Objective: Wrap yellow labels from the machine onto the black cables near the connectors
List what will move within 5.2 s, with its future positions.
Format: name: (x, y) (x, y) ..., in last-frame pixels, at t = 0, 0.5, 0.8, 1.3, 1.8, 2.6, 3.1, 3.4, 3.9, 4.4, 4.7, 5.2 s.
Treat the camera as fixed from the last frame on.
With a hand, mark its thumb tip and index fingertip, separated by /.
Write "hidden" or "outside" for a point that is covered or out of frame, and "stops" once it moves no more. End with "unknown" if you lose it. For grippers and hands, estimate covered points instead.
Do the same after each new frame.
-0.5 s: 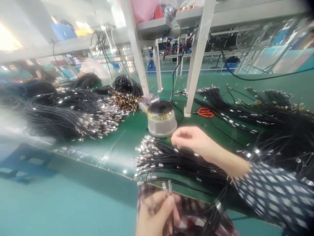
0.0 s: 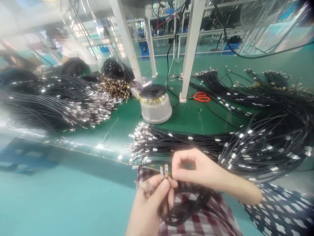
yellow label: (170, 174) (169, 176) (169, 175) (169, 175) (169, 176) (170, 175) (169, 180) (166, 173) (166, 173) (165, 173) (165, 177) (167, 178)
left hand: (169, 178)/(175, 186) (170, 179)/(175, 190) (169, 179)/(175, 190) (170, 180)/(175, 190) (171, 179)/(177, 191) (168, 181)/(175, 190) (171, 182)/(176, 202) (171, 183)/(169, 186) (167, 179)/(168, 194) (168, 179)/(165, 185) (168, 179)/(166, 187) (169, 180)/(168, 191)
right hand: (169, 179)/(177, 177) (167, 177)/(177, 179) (169, 177)/(178, 179) (168, 177)/(178, 177) (168, 177)/(177, 177) (170, 175)/(175, 179) (168, 179)/(169, 179) (167, 175)/(169, 176) (165, 176)/(169, 175) (164, 172)/(168, 176) (166, 175)/(171, 179) (164, 173)/(168, 178)

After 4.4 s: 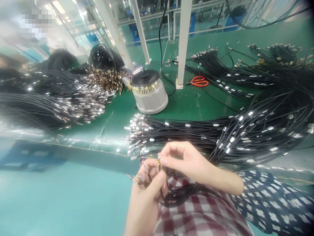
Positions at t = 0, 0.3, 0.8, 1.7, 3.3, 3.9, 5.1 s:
bunch of black cables with connectors: (179, 195) (178, 196) (182, 199) (180, 202) (188, 186) (182, 194) (180, 193)
yellow label: hidden hidden hidden hidden (149, 88) (164, 165) (164, 165)
left hand: (163, 167)/(161, 173) (163, 167)/(162, 175) (164, 168)/(164, 179) (173, 168)/(171, 176) (163, 166)/(165, 170) (168, 169)/(166, 174) (159, 163)/(164, 179)
right hand: (159, 161)/(163, 164) (160, 164)/(166, 168) (158, 163)/(163, 167) (155, 161)/(156, 161) (153, 90)/(154, 91) (162, 168)/(172, 168) (167, 165)/(169, 170)

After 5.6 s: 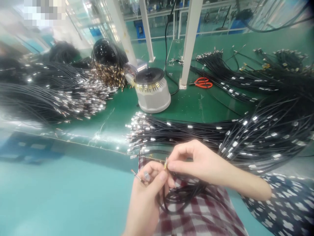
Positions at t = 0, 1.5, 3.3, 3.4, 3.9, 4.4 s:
bunch of black cables with connectors: (184, 196) (183, 200) hidden (192, 193) (186, 191) (187, 193)
yellow label: hidden hidden (153, 87) (153, 85) (169, 161) (170, 166)
left hand: (168, 168)/(165, 176) (169, 169)/(166, 165) unknown
right hand: (167, 169)/(172, 175) (166, 159)/(169, 160) (155, 84)/(157, 88) (155, 86)/(157, 89) (169, 165)/(178, 164) (173, 174)/(178, 169)

